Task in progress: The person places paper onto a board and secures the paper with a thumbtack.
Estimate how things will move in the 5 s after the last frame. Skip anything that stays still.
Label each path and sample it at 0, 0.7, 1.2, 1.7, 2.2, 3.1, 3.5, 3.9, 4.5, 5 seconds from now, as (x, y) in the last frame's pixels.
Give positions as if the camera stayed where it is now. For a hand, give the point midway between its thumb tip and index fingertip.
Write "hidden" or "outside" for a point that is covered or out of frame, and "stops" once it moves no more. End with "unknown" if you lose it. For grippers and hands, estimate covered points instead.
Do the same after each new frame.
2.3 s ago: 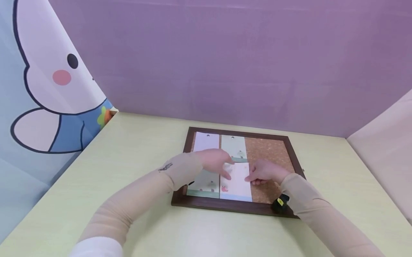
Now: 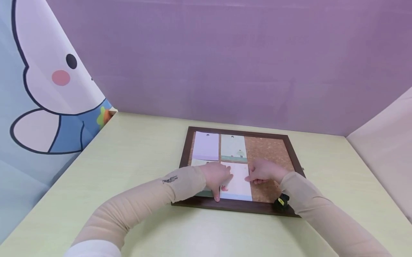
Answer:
right hand: (248, 181) (252, 176) (255, 174) (262, 169) (276, 167) (300, 163) (301, 164) stops

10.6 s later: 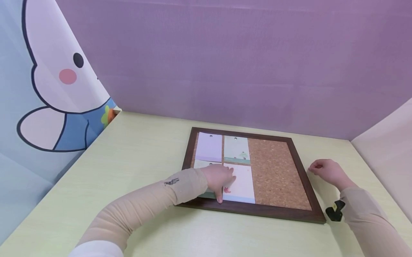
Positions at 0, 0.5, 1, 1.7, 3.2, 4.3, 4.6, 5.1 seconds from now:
small metal thumbtack: (308, 168) (308, 167) (307, 164) (304, 161) (277, 162) (246, 162) (241, 163) (237, 166)
right hand: (309, 171) (308, 167) (305, 163) (302, 160) (274, 162) (244, 162) (239, 163) (236, 166)

